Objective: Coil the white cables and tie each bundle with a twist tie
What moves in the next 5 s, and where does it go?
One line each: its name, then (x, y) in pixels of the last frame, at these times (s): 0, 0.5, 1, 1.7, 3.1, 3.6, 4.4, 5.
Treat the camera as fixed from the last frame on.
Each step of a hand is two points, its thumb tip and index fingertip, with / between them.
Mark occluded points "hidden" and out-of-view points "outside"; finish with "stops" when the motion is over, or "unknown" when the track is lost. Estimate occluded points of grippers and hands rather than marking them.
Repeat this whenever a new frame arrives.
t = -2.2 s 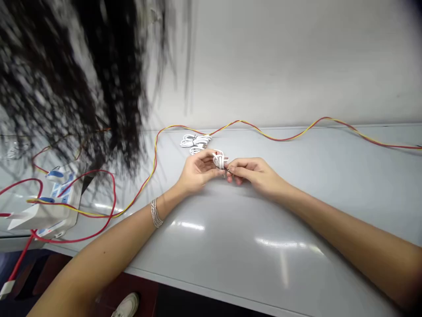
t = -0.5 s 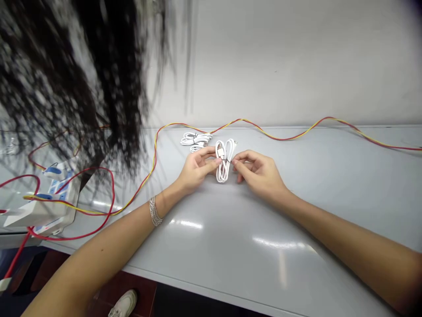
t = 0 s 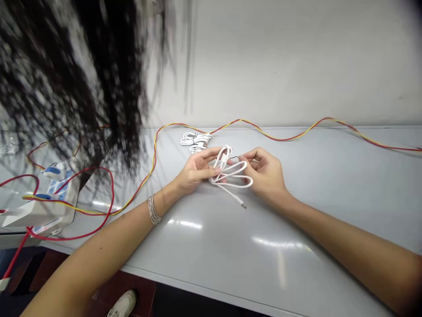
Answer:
white USB cable: (229, 172) (224, 156) (225, 159) (227, 160) (232, 166) (232, 167) (235, 167) (241, 164)
left hand: (224, 173)/(230, 153) (222, 160)/(211, 145) (219, 150)/(216, 145) (223, 158)/(214, 147) (228, 164)/(227, 163) (224, 165)/(223, 165) (231, 171)/(224, 159) (216, 150)/(219, 150)
right hand: (239, 158)/(243, 163) (236, 164)/(242, 159) (230, 157)/(234, 160) (227, 162)/(231, 162) (224, 166)/(226, 165) (225, 167)/(229, 169) (227, 164)/(231, 172) (231, 158)/(239, 167)

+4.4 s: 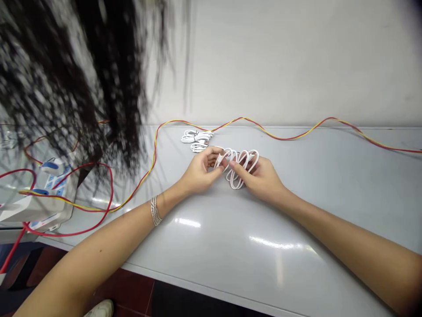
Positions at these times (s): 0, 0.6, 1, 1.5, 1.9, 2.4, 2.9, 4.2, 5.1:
left hand: (233, 170)/(226, 157) (218, 147)/(221, 148) (226, 154)/(227, 151) (234, 169)/(226, 154) (234, 170)/(229, 155) (227, 167)/(229, 160) (222, 152)/(221, 152) (225, 153)/(218, 164) (213, 144)/(216, 155)
right hand: (229, 163)/(232, 171) (233, 156)/(241, 165) (232, 161)/(239, 160) (231, 164)/(232, 165) (231, 163)/(235, 171) (233, 159)/(237, 169) (237, 160)/(232, 160) (230, 164)/(224, 160) (225, 171)/(224, 164)

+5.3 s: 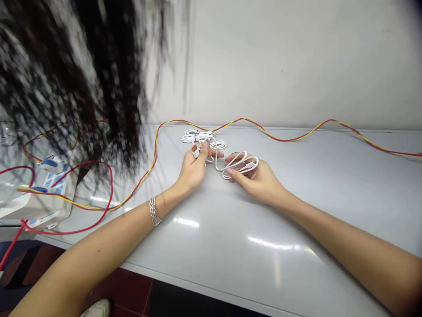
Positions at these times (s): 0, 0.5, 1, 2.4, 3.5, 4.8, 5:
white USB cable: (229, 162) (231, 165) (221, 161) (225, 164) (236, 169) (240, 161) (239, 161)
left hand: (209, 141)/(211, 158) (237, 170)/(229, 159) (210, 139)/(219, 144) (237, 167)/(225, 166) (241, 170)/(238, 147) (237, 163)/(232, 178) (235, 161)/(232, 176)
right hand: (226, 171)/(226, 164) (225, 178)/(221, 165) (225, 172)/(224, 161) (229, 178)/(228, 173) (226, 180)/(224, 164) (234, 157)/(238, 158) (234, 158)/(236, 158)

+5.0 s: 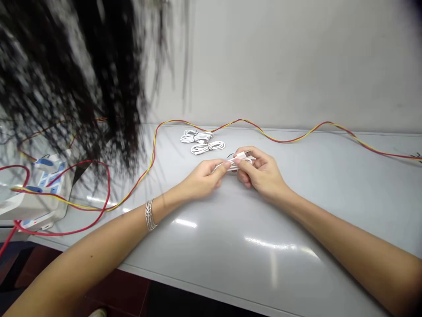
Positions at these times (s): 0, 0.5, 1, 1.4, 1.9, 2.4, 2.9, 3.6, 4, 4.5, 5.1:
white USB cable: (237, 162) (230, 156) (216, 142) (223, 147) (232, 158) (231, 158) (229, 164) (232, 173) (225, 170) (225, 172) (225, 175)
black twist tie: (231, 156) (235, 162) (237, 166) (229, 159) (228, 158) (221, 157) (224, 158) (230, 166) (227, 162) (226, 164) (225, 166)
left hand: (233, 162)/(230, 177) (227, 154)/(227, 167) (210, 146)/(215, 154) (223, 150)/(217, 163) (230, 163)/(239, 161) (229, 157)/(229, 166) (227, 158)/(229, 168) (232, 168)/(228, 165) (229, 164)/(224, 163) (225, 163)/(225, 163) (228, 165)/(227, 166)
right hand: (232, 159)/(235, 158) (234, 158)/(234, 150) (245, 162)/(243, 162) (234, 166)/(232, 168) (228, 168)/(247, 168) (228, 168)/(245, 163) (235, 170)/(226, 165) (229, 165)/(231, 159) (230, 161)/(229, 170) (226, 166)/(223, 169) (225, 168)/(225, 166)

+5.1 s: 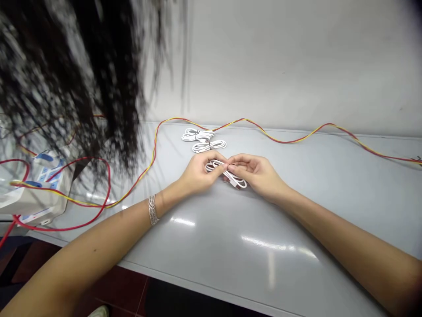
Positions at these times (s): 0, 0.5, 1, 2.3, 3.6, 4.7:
left hand: (230, 164)/(228, 165) (236, 172)/(234, 163) (235, 162)/(232, 164) (235, 162)/(230, 168) (238, 168)/(229, 164) (229, 167)/(230, 157)
right hand: (226, 166)/(226, 165) (230, 161)/(236, 162) (231, 163)/(236, 163) (232, 165)/(234, 165) (230, 165)/(238, 166) (236, 171)/(225, 170)

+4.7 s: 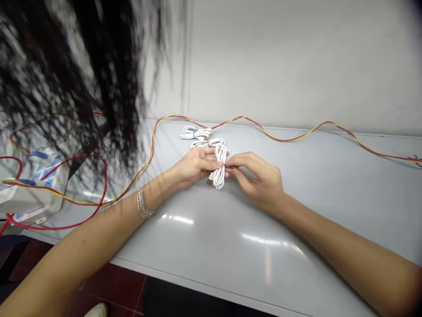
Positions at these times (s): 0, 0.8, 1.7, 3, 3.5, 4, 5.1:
white USB cable: (220, 166) (226, 160) (226, 162) (230, 171) (229, 158) (229, 156) (242, 136)
black twist tie: (224, 166) (229, 163) (227, 162) (230, 162) (229, 161) (230, 158) (243, 135)
white USB cable: (208, 144) (208, 144) (208, 144) (208, 144) (208, 144) (208, 144) (229, 154)
left hand: (227, 166)/(228, 156) (231, 167)/(226, 153) (236, 179)/(229, 155) (221, 164)/(228, 164) (227, 168)/(230, 159) (224, 163)/(222, 149) (227, 166)/(226, 156)
right hand: (234, 169)/(223, 168) (234, 162)/(235, 165) (234, 163)/(234, 163) (230, 161)/(231, 165) (227, 162)/(230, 166) (232, 157)/(235, 160) (226, 163)/(226, 159)

